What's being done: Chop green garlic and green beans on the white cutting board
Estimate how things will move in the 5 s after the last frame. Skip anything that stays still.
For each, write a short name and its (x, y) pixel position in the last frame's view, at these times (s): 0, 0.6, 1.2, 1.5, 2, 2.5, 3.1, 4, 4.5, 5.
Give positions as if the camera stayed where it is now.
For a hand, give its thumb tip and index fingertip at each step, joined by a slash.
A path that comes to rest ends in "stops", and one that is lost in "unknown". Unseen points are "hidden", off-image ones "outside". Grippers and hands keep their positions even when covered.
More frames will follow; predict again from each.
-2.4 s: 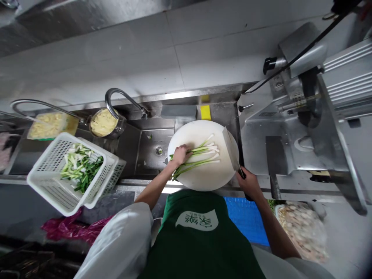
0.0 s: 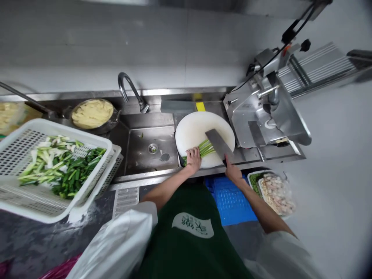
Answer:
black-handled steel cleaver: (219, 146) (219, 145) (220, 142) (218, 142) (211, 147) (209, 134) (209, 149) (200, 143) (203, 145) (204, 130)
bunch of green garlic: (201, 151) (202, 149) (201, 148) (201, 148) (197, 150) (199, 149) (199, 151) (197, 149) (197, 149) (201, 143)
left hand: (198, 157)/(197, 147) (198, 157)/(198, 147) (204, 151)/(203, 152) (210, 150)/(206, 142) (207, 153)/(203, 147) (210, 148)/(205, 140) (206, 153)/(203, 145) (205, 153)/(200, 144) (204, 151)/(201, 144) (206, 145)/(201, 138)
right hand: (230, 168)/(231, 153) (231, 167)/(230, 152) (226, 160)/(224, 151) (222, 149)/(221, 148) (212, 161)/(216, 153) (213, 146)/(217, 140) (211, 164)/(216, 155) (208, 155)/(211, 147) (208, 159)/(213, 151) (214, 138)/(213, 137)

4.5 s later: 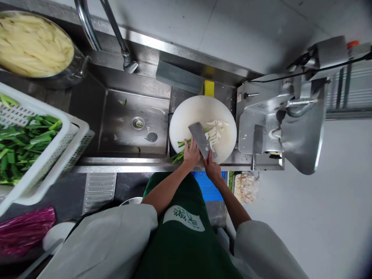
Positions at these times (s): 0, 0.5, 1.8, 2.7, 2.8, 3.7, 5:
black-handled steel cleaver: (202, 142) (209, 126) (206, 124) (208, 128) (200, 132) (200, 131) hidden
bunch of green garlic: (195, 146) (201, 140) (201, 139) (200, 138) (202, 136) stops
left hand: (202, 151)/(200, 141) (206, 145)/(202, 134) (205, 147)/(198, 133) (204, 148)/(196, 133) (202, 150)/(195, 137) (201, 150)/(195, 136) (200, 153)/(189, 139)
right hand: (203, 160)/(212, 151) (218, 140)/(216, 136) (210, 145)/(213, 137) (215, 139)/(213, 137) (208, 151)/(210, 142) (207, 139)/(207, 137) unknown

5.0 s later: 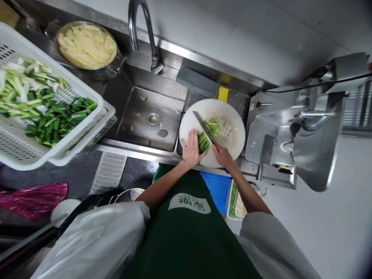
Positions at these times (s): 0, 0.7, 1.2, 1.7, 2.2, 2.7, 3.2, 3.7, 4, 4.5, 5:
black-handled steel cleaver: hidden (198, 147) (200, 132) (194, 148) (200, 136) (193, 146) (190, 141) (192, 151) (192, 152) (224, 127) (228, 132)
bunch of green garlic: (210, 133) (208, 133) (206, 134) (207, 134) (207, 133) (209, 134) (208, 133) (208, 134) (210, 133) (208, 133) (216, 128)
left hand: (205, 150)/(197, 136) (200, 156)/(202, 150) (203, 154)/(195, 141) (200, 157)/(201, 154) (201, 154)/(196, 142) (200, 157)/(195, 147) (200, 158)/(198, 148) (198, 162)/(197, 160) (197, 161)/(198, 162) (204, 153)/(199, 142) (221, 139)/(214, 121)

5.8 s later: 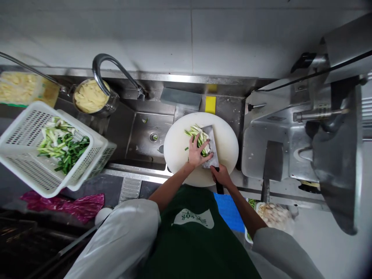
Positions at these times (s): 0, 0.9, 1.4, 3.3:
black-handled steel cleaver: (210, 149) (154, 148) (31, 139) (191, 147)
bunch of green garlic: (199, 140) (147, 134) (24, 145) (46, 137)
left hand: (212, 154)/(209, 141) (154, 149)/(158, 139) (36, 137)/(41, 132) (194, 159)/(196, 146)
right hand: (209, 165)/(213, 170) (147, 169)/(156, 176) (42, 153)/(47, 153) (180, 167)/(178, 170)

